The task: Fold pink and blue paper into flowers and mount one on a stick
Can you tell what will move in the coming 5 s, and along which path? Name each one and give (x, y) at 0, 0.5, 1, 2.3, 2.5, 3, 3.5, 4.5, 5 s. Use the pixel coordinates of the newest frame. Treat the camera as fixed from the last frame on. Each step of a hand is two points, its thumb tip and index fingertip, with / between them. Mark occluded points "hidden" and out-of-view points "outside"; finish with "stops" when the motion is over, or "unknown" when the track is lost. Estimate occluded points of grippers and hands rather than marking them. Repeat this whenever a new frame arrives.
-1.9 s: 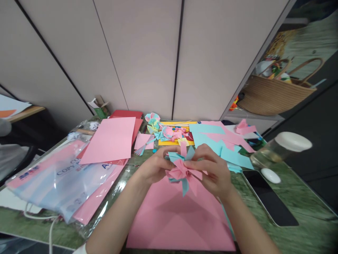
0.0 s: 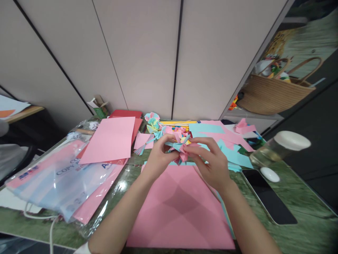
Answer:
pink and blue folded paper flower: (180, 150) (179, 146) (175, 152) (196, 132) (196, 131) (193, 139) (194, 143) (198, 151) (199, 153)
left hand: (178, 154)/(181, 142) (177, 144)/(176, 144) (174, 152)/(180, 147) (169, 139)/(183, 138) (171, 140)/(183, 138) (176, 141)/(175, 136) (177, 143)/(175, 139) (179, 159)/(185, 153) (180, 165)/(186, 157)
right hand: (193, 153)/(184, 150) (193, 148)/(192, 146) (188, 160)/(183, 161) (210, 138)/(212, 138) (210, 138)/(211, 140) (209, 138)/(210, 141) (211, 137)/(213, 146) stops

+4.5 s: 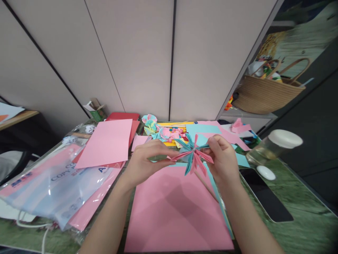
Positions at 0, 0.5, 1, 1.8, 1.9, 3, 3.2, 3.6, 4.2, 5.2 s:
pink and blue folded paper flower: (193, 152) (194, 154) (194, 157) (176, 160) (175, 157) (178, 165) (178, 164) (178, 166) (181, 164) (182, 175)
left hand: (175, 161)/(180, 155) (175, 167)/(181, 159) (179, 176)/(188, 166) (170, 149)/(169, 147) (170, 147)/(169, 145) (180, 152)/(177, 153) (180, 151)/(176, 152) (182, 153)/(179, 156) (182, 157)/(184, 157) (183, 166)/(181, 170)
right hand: (208, 137)/(211, 148) (208, 138)/(210, 147) (210, 137)/(206, 146) (198, 144)/(189, 144) (187, 157)/(185, 144) (181, 154)/(181, 154) (182, 154)/(182, 154) (182, 156)/(185, 156) (185, 160)/(190, 161) (186, 170)/(191, 171)

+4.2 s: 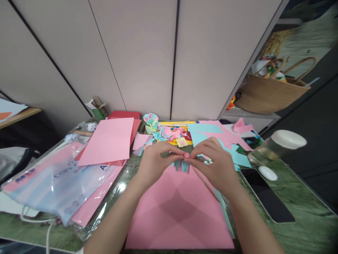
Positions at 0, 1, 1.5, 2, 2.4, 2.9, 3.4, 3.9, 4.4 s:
pink and blue folded paper flower: (183, 163) (184, 173) (183, 174) (186, 168) (185, 163) (184, 168) (185, 167) (187, 168) (185, 179)
left hand: (184, 155)/(186, 156) (185, 165)/(183, 169) (186, 169)/(184, 169) (182, 163)/(183, 167) (180, 160)/(183, 164) (181, 161)/(181, 169) (180, 162)/(182, 170) (180, 164)/(185, 172) (178, 172)/(185, 177)
right hand: (187, 159)/(192, 160) (188, 169)/(193, 170) (186, 167)/(190, 168) (188, 162)/(189, 167) (191, 159)/(187, 162) (191, 162)/(190, 169) (194, 163)/(192, 171) (195, 165)/(193, 170) (191, 173)/(189, 175)

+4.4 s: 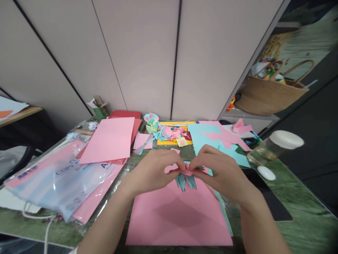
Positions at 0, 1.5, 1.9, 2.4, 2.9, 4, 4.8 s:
pink and blue folded paper flower: (186, 176) (179, 193) (178, 183) stops
left hand: (179, 169)/(185, 173) (181, 187)/(177, 182) (180, 176)/(176, 177) (180, 176)/(177, 176) (178, 176)/(177, 174) (177, 177)/(177, 176) (176, 180)/(177, 179)
right hand: (191, 169)/(189, 172) (182, 184)/(185, 188) (179, 175)/(184, 182) (178, 177)/(184, 182) (179, 175)/(183, 180) (180, 176)/(182, 179) (179, 178)/(182, 182)

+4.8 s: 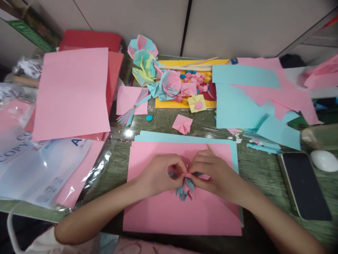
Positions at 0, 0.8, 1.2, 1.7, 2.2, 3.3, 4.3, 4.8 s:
pink and blue folded paper flower: (185, 184) (186, 176) (188, 163) (182, 163) (179, 165) (180, 165) (181, 155) (179, 152)
left hand: (182, 176)/(184, 177) (184, 177)/(187, 170) (181, 174)/(185, 152) (180, 171)/(179, 143) (178, 168)/(180, 152) (180, 168)/(177, 153) (185, 163)/(172, 140) (184, 159)/(170, 138)
right hand: (188, 177)/(192, 180) (193, 171)/(190, 174) (200, 159)/(198, 159) (200, 166)/(192, 163) (198, 172)/(191, 174) (191, 177)/(192, 184) (200, 158)/(203, 165) (194, 156)/(197, 162)

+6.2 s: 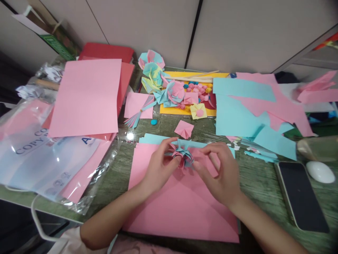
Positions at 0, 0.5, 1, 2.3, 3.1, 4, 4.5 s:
pink and blue folded paper flower: (182, 154) (184, 160) (185, 161) stops
left hand: (179, 157)/(179, 141) (183, 167)/(188, 146) (183, 169)/(190, 149) (184, 166)/(188, 159) (184, 172)/(189, 160) (185, 167)/(188, 162) (182, 168)/(187, 173)
right hand: (195, 161)/(199, 155) (191, 162)/(186, 159) (191, 163)/(188, 161) (195, 164)/(194, 169) (192, 165)/(193, 170) stops

